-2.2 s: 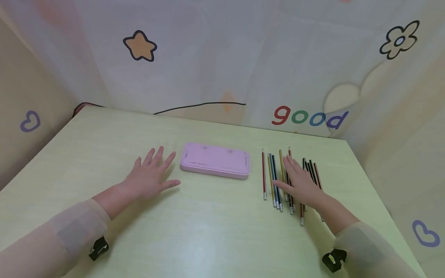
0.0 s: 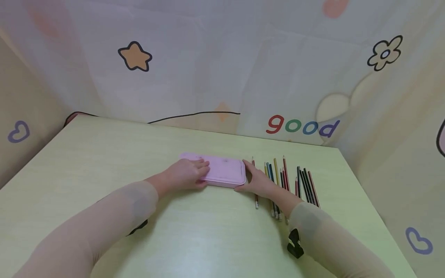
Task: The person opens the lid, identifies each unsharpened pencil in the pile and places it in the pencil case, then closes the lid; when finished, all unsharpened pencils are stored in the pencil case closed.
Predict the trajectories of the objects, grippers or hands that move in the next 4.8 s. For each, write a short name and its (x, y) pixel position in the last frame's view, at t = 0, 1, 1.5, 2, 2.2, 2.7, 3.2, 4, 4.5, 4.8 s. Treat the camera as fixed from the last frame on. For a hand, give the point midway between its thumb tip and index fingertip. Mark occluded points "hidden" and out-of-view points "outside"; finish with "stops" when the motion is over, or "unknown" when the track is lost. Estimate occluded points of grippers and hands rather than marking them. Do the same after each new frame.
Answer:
pink pencil case: (213, 171) (213, 171) (212, 170) (211, 166) (211, 163) stops
left hand: (212, 174) (209, 174) (200, 160) (188, 142) (186, 136) (188, 139) (191, 148) (190, 162) stops

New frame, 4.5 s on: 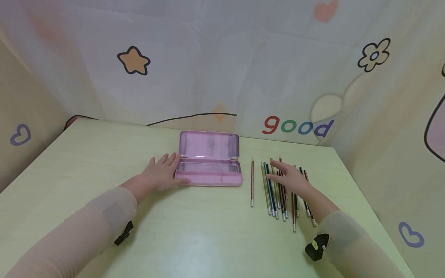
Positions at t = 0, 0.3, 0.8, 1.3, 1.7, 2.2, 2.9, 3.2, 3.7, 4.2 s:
red striped unsharpened pencil: (308, 182) (308, 182) (308, 182) (308, 182) (312, 196) (314, 195) (314, 191) (315, 189) (307, 181) (292, 178)
right hand: (268, 166) (282, 167) (309, 175) (309, 186) (308, 188) (309, 189) (311, 189) (312, 186) (305, 179) (292, 176)

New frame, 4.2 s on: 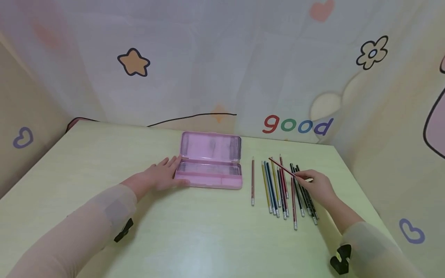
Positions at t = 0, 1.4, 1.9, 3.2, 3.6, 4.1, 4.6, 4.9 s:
red striped unsharpened pencil: (293, 175) (250, 168) (240, 166) (207, 168) (207, 169) (207, 172) hidden hidden
right hand: (293, 175) (252, 167) (242, 165) (212, 166) (213, 167) (213, 169) (224, 166) (237, 166)

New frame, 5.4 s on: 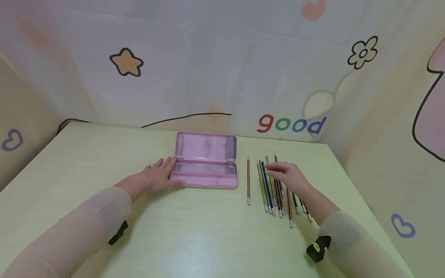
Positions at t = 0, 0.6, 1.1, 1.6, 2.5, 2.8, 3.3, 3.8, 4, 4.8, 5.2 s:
black unsharpened pencil: (301, 189) (301, 189) (301, 189) (301, 189) (306, 184) (301, 177) (285, 171) (264, 169) (259, 168) (245, 166) (230, 166)
right hand: (265, 167) (296, 173) (303, 177) (298, 180) (301, 180) (298, 173) (283, 168) (263, 167) (259, 166) (246, 165) (231, 166)

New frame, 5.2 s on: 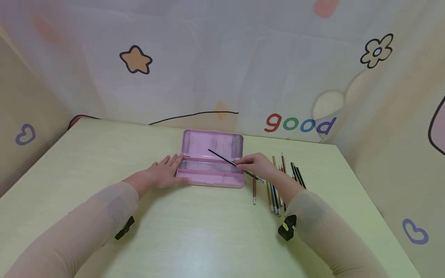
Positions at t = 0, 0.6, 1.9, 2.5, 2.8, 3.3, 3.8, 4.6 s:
black unsharpened pencil: (236, 165) (221, 165) (212, 165) stops
right hand: (237, 165) (224, 164) (234, 162) (277, 163) (295, 166) (304, 175) (302, 181) (306, 183)

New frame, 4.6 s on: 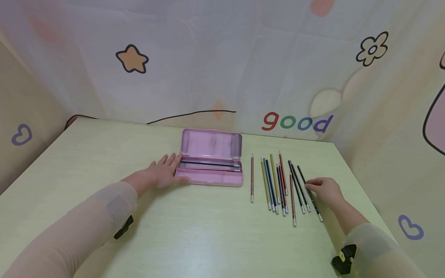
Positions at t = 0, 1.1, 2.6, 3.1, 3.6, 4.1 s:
black unsharpened pencil: (310, 193) (313, 192) (250, 167) (232, 162) (219, 161) (209, 161)
right hand: (303, 181) (302, 180) (245, 163) (228, 160) (216, 159) (208, 160)

